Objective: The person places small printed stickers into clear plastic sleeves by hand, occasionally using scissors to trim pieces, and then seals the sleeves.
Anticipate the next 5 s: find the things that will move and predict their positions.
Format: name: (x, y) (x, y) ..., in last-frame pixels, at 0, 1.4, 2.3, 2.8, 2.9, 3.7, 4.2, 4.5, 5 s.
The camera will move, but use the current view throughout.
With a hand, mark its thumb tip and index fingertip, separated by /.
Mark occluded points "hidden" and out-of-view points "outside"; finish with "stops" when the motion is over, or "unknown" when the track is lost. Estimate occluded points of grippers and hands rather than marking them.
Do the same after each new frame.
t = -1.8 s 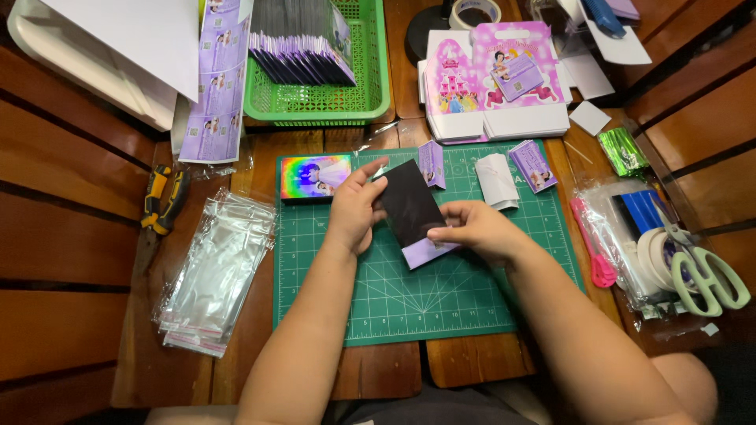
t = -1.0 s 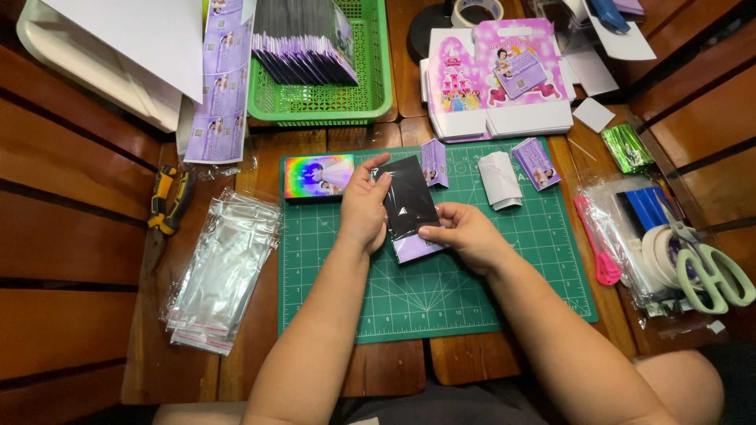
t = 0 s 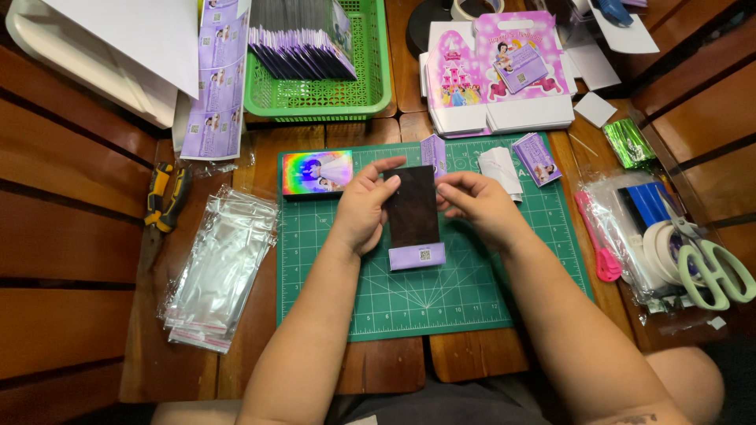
sleeved photo card with purple header: (413, 217) (432, 232) (433, 240) (431, 240) (430, 239) (420, 224) (424, 220) (424, 222) (415, 198)
left hand: (399, 178)/(402, 156) (402, 184)/(412, 173) (418, 196)/(403, 197) (419, 206)/(423, 188) (418, 205)/(425, 188) (408, 214)/(413, 177) (418, 194)/(415, 168) (406, 176)/(413, 175) (370, 153)/(380, 167)
right hand: (440, 187)/(435, 182) (446, 181)/(440, 169) (455, 191)/(443, 185) (450, 201)/(449, 189) (453, 203)/(452, 189) (441, 206)/(441, 184) (441, 178)/(444, 173) (448, 179)/(450, 177) (447, 225)/(449, 214)

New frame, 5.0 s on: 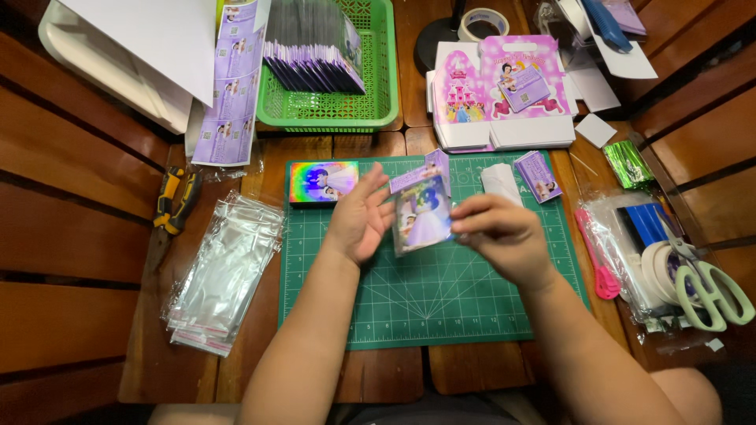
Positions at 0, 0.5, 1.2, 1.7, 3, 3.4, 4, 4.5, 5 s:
sleeved photo card with purple header: (421, 210) (428, 218) (433, 213) (405, 181) (402, 186) (410, 189) stops
scissors with pale green handles: (701, 279) (701, 279) (701, 279) (687, 270) (505, 237) (497, 238) (485, 246) stops
left hand: (377, 165)/(386, 179) (422, 186)/(420, 193) (446, 221)/(438, 213) (413, 197)/(413, 182) (404, 204)/(410, 188) (413, 209)/(416, 190) stops
right hand: (451, 238)/(453, 227) (445, 196)/(448, 188) (492, 195)/(508, 191) (695, 306)/(710, 279) (510, 280)/(515, 216) (510, 277)/(509, 217) (509, 273)/(491, 229) (509, 267)/(496, 232) (501, 278)/(496, 229)

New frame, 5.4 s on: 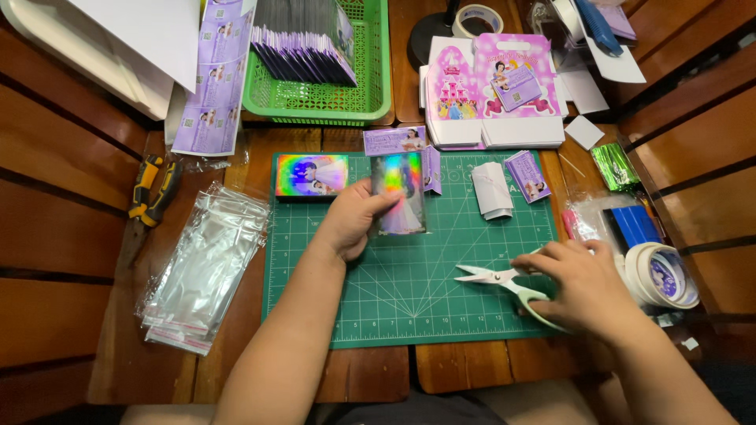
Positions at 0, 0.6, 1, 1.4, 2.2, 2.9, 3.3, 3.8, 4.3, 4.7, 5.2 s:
sleeved photo card with purple header: (398, 182) (416, 212) (402, 228) (401, 250) (399, 245) (396, 241) (402, 250) (399, 246) (397, 242) (395, 244) (392, 232)
scissors with pale green handles: (510, 279) (528, 273) stops
left hand: (402, 196)/(403, 188) (421, 223)/(417, 213) (380, 207)/(362, 174) (403, 237)/(418, 227) (414, 272)/(427, 241) (422, 321)/(437, 279) (402, 253)/(415, 235) (412, 267)/(428, 247) (418, 363)/(433, 281) (418, 371)/(435, 285) (417, 353)/(432, 280)
right hand: (524, 312)/(514, 267) (433, 182)/(432, 158) (406, 206)/(415, 207) (413, 203)/(404, 196) (411, 208)/(404, 206) (410, 209)/(405, 208) (409, 209)/(404, 207) (410, 208)/(403, 205) (410, 208)/(404, 207) (393, 224)/(386, 190) (391, 214)/(396, 205)

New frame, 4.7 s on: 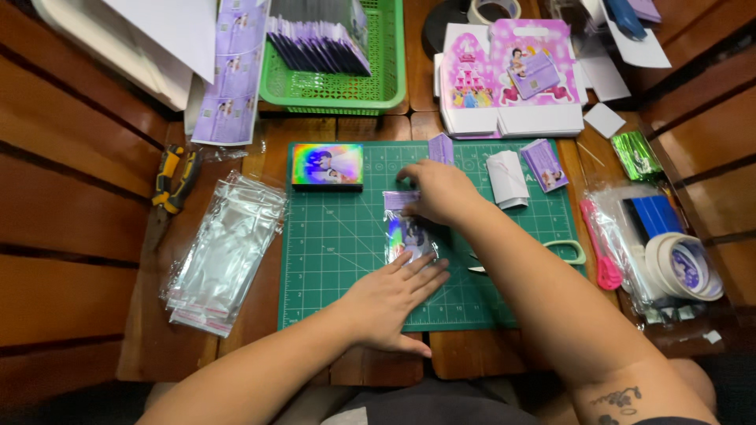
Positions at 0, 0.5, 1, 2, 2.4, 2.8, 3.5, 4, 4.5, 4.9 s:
sleeved photo card with purple header: (409, 233) (406, 221) (411, 202) (430, 69) (370, 18) (354, 33) hidden hidden hidden hidden
scissors with pale green handles: (541, 257) (541, 257) (541, 257) (541, 257) (541, 257) (541, 257) (541, 257) (510, 275) (520, 282) (508, 281)
left hand: (431, 357)/(448, 274) (430, 340)/(446, 268) (373, 175)/(410, 202) (417, 201)/(418, 191) (427, 208)/(432, 201) (424, 211)/(429, 197) (419, 201)/(423, 196) (404, 206)/(408, 201) (422, 198)/(425, 193) (252, 192)/(247, 183)
right hand: (406, 214)/(400, 180) (405, 203)/(410, 194) (436, 191)/(432, 200) (446, 66)/(450, 50) outside (348, 14)/(358, 15) (365, 56)/(367, 40) (508, 289)/(507, 261) (498, 285)/(491, 269) (493, 289)/(484, 270)

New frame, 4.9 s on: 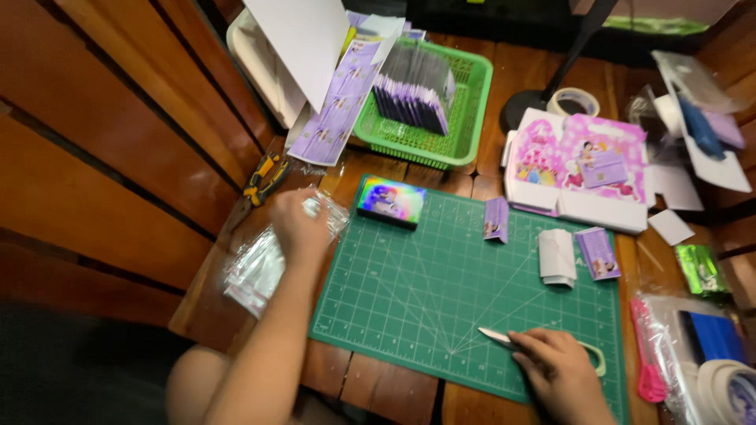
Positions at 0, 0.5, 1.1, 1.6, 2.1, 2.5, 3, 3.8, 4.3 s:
scissors with pale green handles: (532, 347) (629, 327) (739, 365) (754, 392) stops
clear plastic sleeve: hidden (292, 242) (294, 241) (306, 216) (463, 252) (470, 235) (468, 233) (433, 275) (436, 274)
left hand: (323, 205)/(321, 197) (288, 208)/(283, 205) (282, 205)/(280, 206) (308, 173)/(311, 171) (442, 271)/(440, 252) (433, 226)/(424, 214) (443, 230)/(434, 223) (470, 295)/(474, 281) (468, 294)/(475, 279)
right hand: (515, 357)/(510, 336) (630, 346)/(622, 320) (730, 366)/(740, 346) (648, 279)/(657, 265) (516, 224)/(515, 219) (548, 233)/(550, 230) (546, 242)/(545, 237) (490, 286)/(501, 275) (494, 301)/(493, 282)

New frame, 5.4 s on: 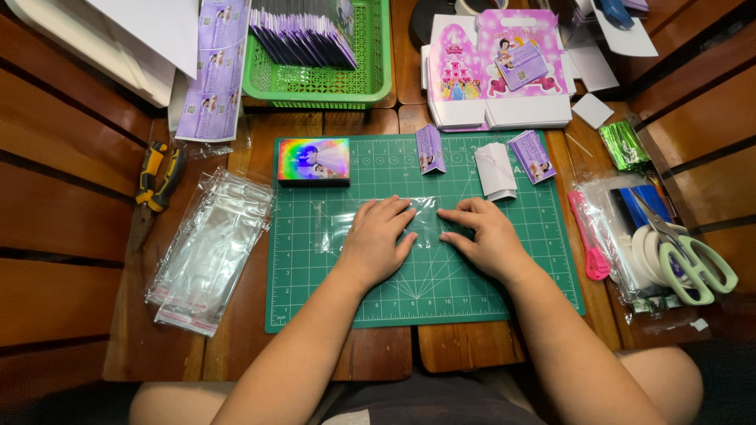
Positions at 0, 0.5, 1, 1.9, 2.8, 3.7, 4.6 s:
folded purple printed label: (430, 149) (430, 149) (430, 149) (428, 151) (401, 150) (410, 141) (406, 142)
left hand: (414, 236)/(414, 212) (396, 214)/(393, 194) (342, 193)/(340, 185) (353, 198)/(354, 191) (403, 174)/(396, 168) (411, 161)/(415, 144) (414, 163)/(414, 140)
right hand: (443, 235)/(441, 213) (441, 181)/(441, 165) (413, 150)/(409, 123) (437, 174)/(423, 129) (406, 160)/(407, 138) (410, 162)/(412, 129) (410, 167)/(407, 138)

